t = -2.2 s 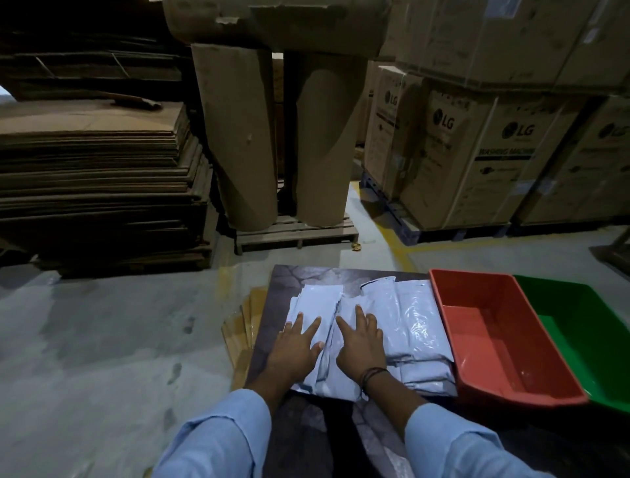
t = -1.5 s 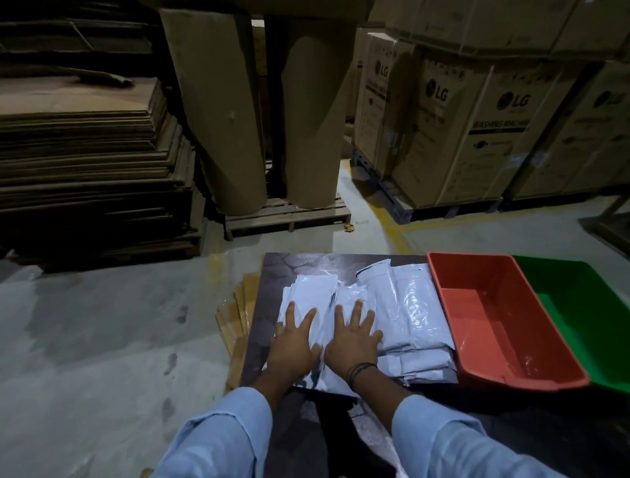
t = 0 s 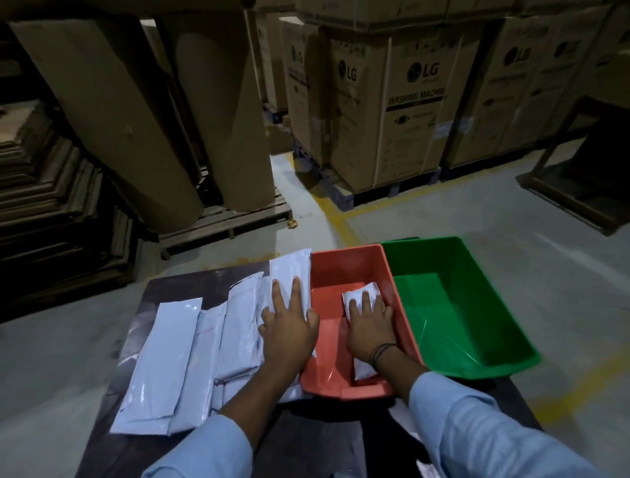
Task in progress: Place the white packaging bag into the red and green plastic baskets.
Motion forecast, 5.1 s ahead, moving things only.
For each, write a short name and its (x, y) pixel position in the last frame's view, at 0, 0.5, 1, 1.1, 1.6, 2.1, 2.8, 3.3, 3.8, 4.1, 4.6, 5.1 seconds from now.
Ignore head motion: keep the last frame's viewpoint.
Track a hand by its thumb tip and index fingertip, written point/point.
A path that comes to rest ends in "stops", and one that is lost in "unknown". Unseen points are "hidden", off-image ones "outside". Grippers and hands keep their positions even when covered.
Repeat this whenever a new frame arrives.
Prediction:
white packaging bag: (291, 299) (324, 310) (335, 325) stops
white packaging bag: (163, 359) (163, 359) (163, 359) (163, 359) (163, 359) (163, 359) (163, 359) (157, 370) (154, 373) (137, 372) (148, 361) (219, 330)
white packaging bag: (201, 367) (201, 367) (201, 367) (201, 367) (201, 367) (201, 367) (201, 367) (199, 375) (205, 372) (198, 366) (215, 340) (280, 310)
left hand: (310, 310)/(294, 278) (346, 326)/(332, 295) (353, 331)/(336, 304) (358, 338)/(339, 311) (307, 315)/(302, 282) (189, 344)/(182, 316) (186, 367)/(158, 334) (164, 373)/(142, 347) (166, 366)/(143, 337) (144, 358)/(124, 335) (159, 342)/(140, 321) (226, 310)/(208, 290)
right hand: (349, 331)/(356, 311) (385, 323)/(387, 296) (391, 331)/(387, 301) (391, 331)/(387, 301) (353, 314)/(354, 286) (256, 333)/(256, 303) (183, 374)/(195, 351) (174, 381)/(196, 362) (175, 415)/(192, 359) (179, 389)/(181, 344) (199, 355)/(204, 311) (268, 327)/(272, 288)

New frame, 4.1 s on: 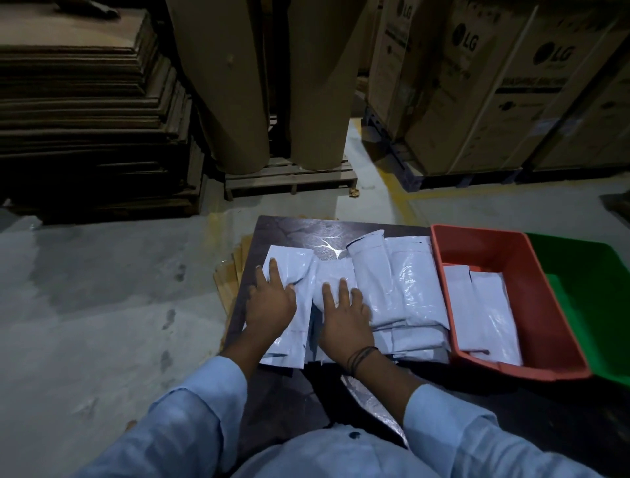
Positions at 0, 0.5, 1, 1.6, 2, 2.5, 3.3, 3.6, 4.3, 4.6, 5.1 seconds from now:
white packaging bag: (282, 299) (302, 291) (383, 279) (541, 285) (568, 302) (588, 296) (565, 325) (555, 318) (567, 316) stops
white packaging bag: (337, 307) (364, 288) (437, 275) (595, 290) (587, 314) (579, 314) stops
left hand: (289, 288)/(270, 261) (313, 276)/(292, 252) (391, 262)/(369, 238) (548, 273)/(518, 246) (573, 286)/(538, 260) (591, 280)/(560, 253) (557, 339)/(553, 298) (547, 333)/(545, 295) (545, 282)/(532, 265) (470, 281)/(450, 269) (349, 290)/(332, 275)
right hand: (326, 324)/(328, 283) (360, 297)/(365, 257) (442, 288)/(442, 250) (612, 305)/(615, 269) (604, 328)/(599, 293) (617, 319)/(619, 303) (621, 326)/(621, 306) (620, 324)/(616, 306) (572, 287)/(567, 266) (500, 282)/(493, 262) (400, 293)/(396, 273)

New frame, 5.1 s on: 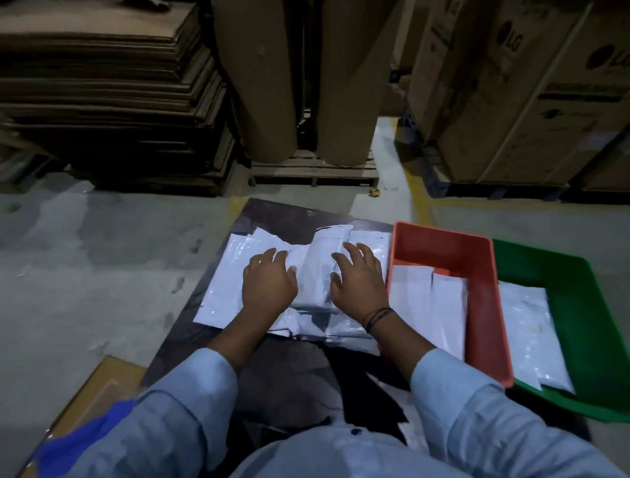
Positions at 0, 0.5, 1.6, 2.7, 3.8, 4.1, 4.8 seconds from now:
white packaging bag: (226, 281) (236, 281) (302, 261) (425, 296) (413, 314) stops
white packaging bag: (321, 268) (321, 266) (367, 252) (466, 315) (457, 313) stops
left hand: (288, 269)/(278, 254) (256, 276)/(237, 246) (316, 259)/(304, 228) (451, 297)/(429, 260) (407, 277)/(403, 247) (345, 265)/(336, 239) (269, 288)/(249, 257)
right hand: (335, 280)/(337, 261) (295, 263)/(310, 239) (361, 260)/(366, 226) (475, 317)/(480, 310) (433, 295)/(439, 274) (385, 283)/(391, 264) (328, 280)/(352, 257)

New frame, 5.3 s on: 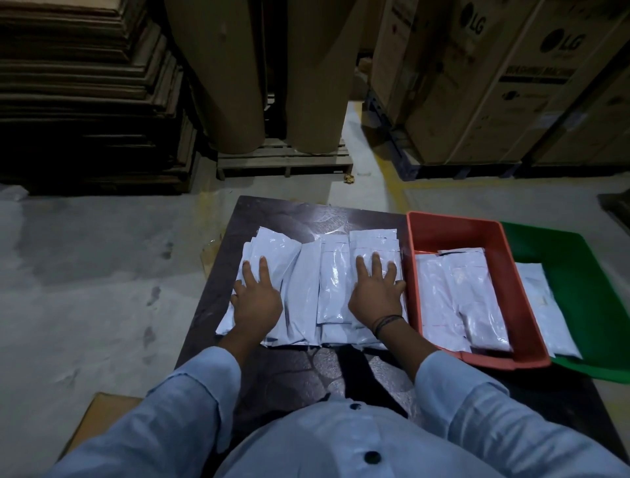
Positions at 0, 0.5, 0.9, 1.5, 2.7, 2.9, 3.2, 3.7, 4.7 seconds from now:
white packaging bag: (266, 281) (291, 251) (389, 249) (535, 276) (552, 312) (530, 305) (520, 303) (532, 307) (532, 307)
white packaging bag: (375, 275) (375, 254) (446, 256) (586, 300) (561, 313) stops
left hand: (271, 292)/(259, 259) (299, 262)/(287, 230) (395, 254)/(382, 223) (539, 278)/(519, 247) (563, 320)/(552, 279) (565, 328)/(537, 297) (562, 330)/(526, 296) (562, 298)/(554, 264) (352, 264)/(347, 237)
right hand: (359, 291)/(362, 258) (365, 269)/(368, 237) (441, 266)/(446, 234) (578, 310)/(580, 277) (600, 306)/(594, 295) (601, 314)/(596, 303) (599, 314)/(597, 304) (598, 292)/(598, 271) (412, 266)/(417, 245)

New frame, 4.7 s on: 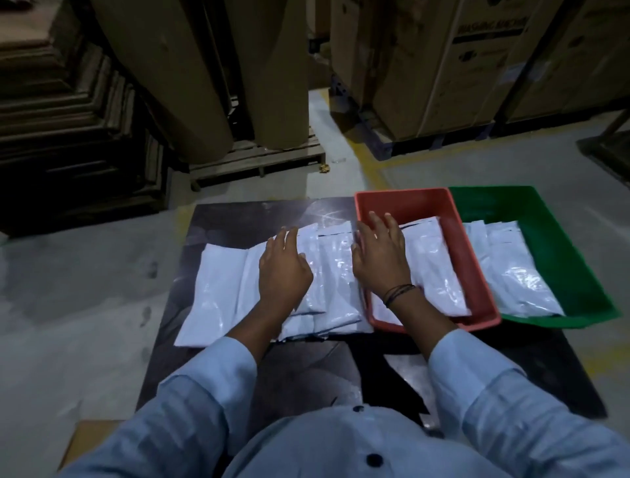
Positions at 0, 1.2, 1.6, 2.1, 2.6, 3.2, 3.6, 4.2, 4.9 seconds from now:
white packaging bag: (212, 296) (214, 308) (214, 305) (220, 275) (283, 246) (365, 241) (379, 243) (392, 274) (391, 275)
white packaging bag: (305, 270) (305, 270) (300, 280) (303, 267) (338, 254) (440, 256) (435, 262) stops
left hand: (295, 256)/(287, 230) (240, 316)/(219, 299) (222, 309)/(206, 284) (228, 277)/(210, 254) (295, 246)/(278, 223) (378, 244)/(358, 220) (394, 243)/(369, 222) (408, 282)/(393, 254) (363, 242)/(352, 219)
right hand: (354, 248)/(358, 226) (279, 301)/(291, 271) (281, 295)/(283, 265) (286, 272)/(286, 243) (329, 253)/(332, 216) (424, 275)/(431, 250) (429, 269)/(435, 267) (452, 271)/(449, 259) (406, 252)/(406, 234)

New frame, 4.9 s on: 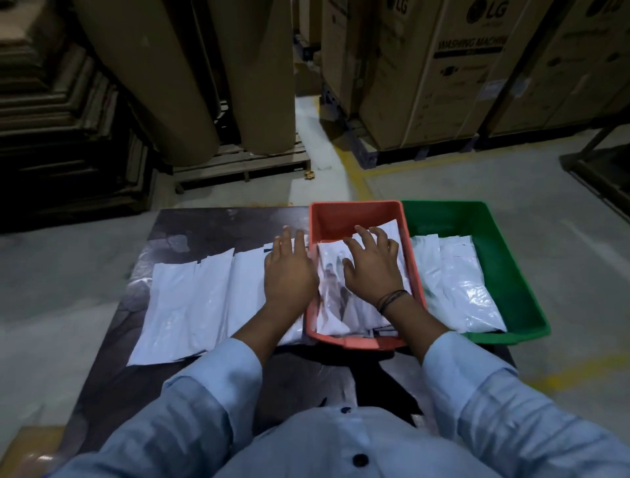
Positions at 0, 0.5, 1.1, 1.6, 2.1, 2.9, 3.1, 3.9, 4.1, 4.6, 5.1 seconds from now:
white packaging bag: (209, 302) (209, 302) (209, 302) (205, 301) (193, 275) (351, 251) (394, 254) (446, 265) (446, 276) (444, 279) (443, 284)
white packaging bag: (283, 296) (283, 296) (283, 296) (275, 305) (260, 273) (432, 268) (465, 276) (471, 283) stops
left hand: (306, 253)/(298, 229) (203, 286)/(190, 268) (220, 306)/(198, 279) (217, 308)/(200, 279) (208, 283)/(190, 254) (371, 263)/(356, 228) (409, 265)/(393, 229) (464, 270)/(440, 237) (456, 287)/(439, 255) (462, 284)/(438, 259) (400, 250)/(379, 234)
right hand: (350, 264)/(351, 246) (270, 277)/(270, 257) (251, 292)/(268, 263) (260, 297)/(272, 267) (256, 277)/(254, 238) (431, 264)/(433, 232) (460, 272)/(462, 241) (490, 249)/(490, 228) (496, 249)/(495, 228) (496, 253)/(487, 238) (445, 243)/(445, 221)

